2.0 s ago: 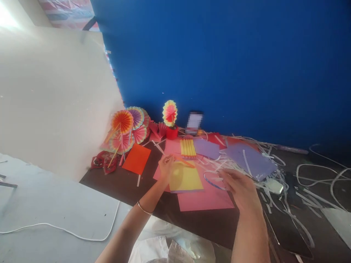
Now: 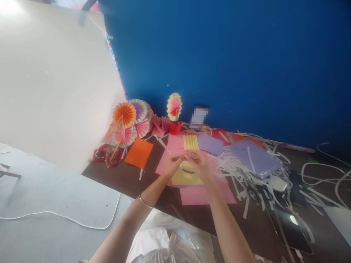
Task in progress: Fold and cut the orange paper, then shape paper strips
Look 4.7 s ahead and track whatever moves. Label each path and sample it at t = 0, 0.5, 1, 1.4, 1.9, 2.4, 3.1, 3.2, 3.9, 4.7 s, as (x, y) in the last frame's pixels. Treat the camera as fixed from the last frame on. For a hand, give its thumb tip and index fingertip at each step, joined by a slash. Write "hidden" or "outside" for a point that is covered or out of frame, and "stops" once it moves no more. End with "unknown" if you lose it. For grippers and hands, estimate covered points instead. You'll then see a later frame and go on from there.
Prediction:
left hand: (185, 156)/(187, 155) (185, 157)/(187, 156) (178, 152)/(180, 153) (178, 152)/(180, 155) (178, 153)/(179, 155) (183, 153)/(185, 152) (180, 154)/(180, 158) (180, 154)/(180, 158) unknown
right hand: (186, 155)/(186, 152) (185, 155)/(186, 154) (185, 158)/(184, 154) (190, 161)/(181, 159) (189, 161)/(181, 157) (188, 160)/(183, 156) (189, 162)/(183, 157) (190, 162)/(183, 158) (190, 162)/(184, 158) (189, 159)/(186, 158)

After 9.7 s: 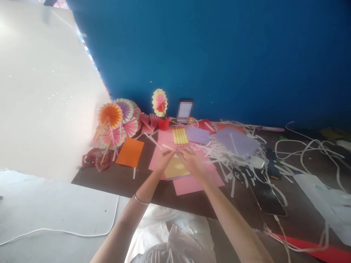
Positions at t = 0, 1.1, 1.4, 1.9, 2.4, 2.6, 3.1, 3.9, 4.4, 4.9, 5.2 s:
right hand: (179, 153)/(174, 152) (180, 154)/(176, 152) (180, 154)/(176, 150) (181, 153)/(175, 151) (181, 154)/(177, 151) (182, 154)/(178, 151) (182, 155)/(178, 152) (182, 156)/(179, 153) stops

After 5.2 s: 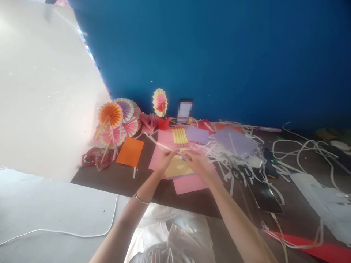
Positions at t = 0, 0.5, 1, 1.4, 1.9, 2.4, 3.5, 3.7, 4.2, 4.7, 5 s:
orange paper strip: (167, 148) (167, 148) (168, 154) (167, 155) (167, 156) (167, 156) (160, 154) (158, 151) (157, 149) (169, 160) (174, 159)
thin white tape roll: (185, 157) (185, 157) hidden hidden hidden (186, 162) (188, 160) (192, 163) (231, 161) hidden hidden
left hand: (176, 150)/(178, 152) (177, 151)/(178, 154) (181, 157)/(182, 148) (180, 156)/(183, 157) (180, 158)/(183, 160) (180, 157)/(181, 161) (168, 145)/(168, 150) (168, 145)/(168, 149) (147, 137)/(147, 138) (156, 141)/(158, 144) (163, 140)/(168, 143)
right hand: (183, 155)/(181, 154) (185, 155)/(182, 155) (188, 156)/(185, 157) (188, 156)/(184, 157) (188, 158)/(183, 159) (185, 158)/(181, 159) (197, 152)/(197, 147) (196, 152)/(198, 148) (219, 156)/(218, 157) (202, 163)/(199, 160) (176, 160)/(175, 163)

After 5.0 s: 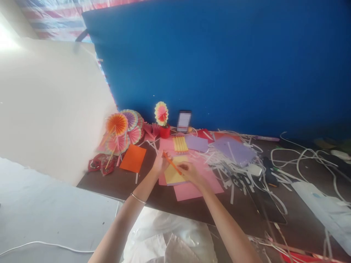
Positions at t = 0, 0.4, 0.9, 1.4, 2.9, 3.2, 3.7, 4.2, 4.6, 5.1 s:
orange paper strip: (174, 165) (178, 160) (179, 159) (178, 162) (180, 164) (180, 164) (180, 164) (180, 164) (179, 163) (178, 156)
white tape backing strip: hidden hidden hidden hidden hidden hidden hidden hidden (188, 159) (200, 156)
left hand: (163, 147)/(168, 150) (168, 148)/(172, 149) (173, 159)/(173, 157) (178, 164)/(179, 158) (179, 166)/(182, 167) (177, 167)/(182, 168) (178, 167)/(181, 170) (178, 168)/(181, 169) (178, 165)/(180, 166) (172, 159)/(173, 160)
right hand: (176, 166)/(175, 169) (185, 163)/(180, 163) (194, 160)/(191, 160) (184, 166)/(177, 163) (184, 167)/(179, 164) (184, 168)/(179, 166) (184, 168)/(179, 168) (184, 167)/(180, 166) (189, 160)/(187, 161) (211, 155)/(210, 159)

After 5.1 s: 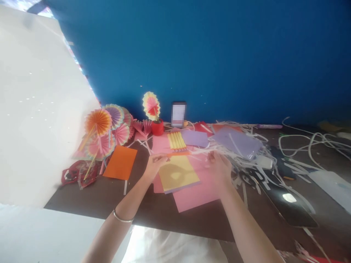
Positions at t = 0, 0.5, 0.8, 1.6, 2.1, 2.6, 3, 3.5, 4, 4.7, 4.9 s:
orange paper strip: (174, 154) (171, 151) (177, 156) (200, 169) (197, 171) (189, 171) (182, 167) (180, 168) (180, 169) stops
white tape backing strip: (201, 152) (220, 154) hidden hidden hidden hidden hidden hidden hidden hidden hidden
left hand: (167, 158)/(168, 160) (160, 154)/(160, 156) (167, 158)/(169, 161) (160, 162)/(156, 160) (161, 162)/(156, 163) (163, 157)/(161, 148) (168, 156)/(164, 151) (170, 158)/(169, 153) stops
right hand: (213, 149)/(212, 154) (236, 151)/(231, 152) (196, 160)/(197, 148) (198, 154)/(199, 164) (193, 156)/(194, 165) (180, 162)/(179, 164) (172, 156)/(173, 157) (175, 156)/(177, 160) stops

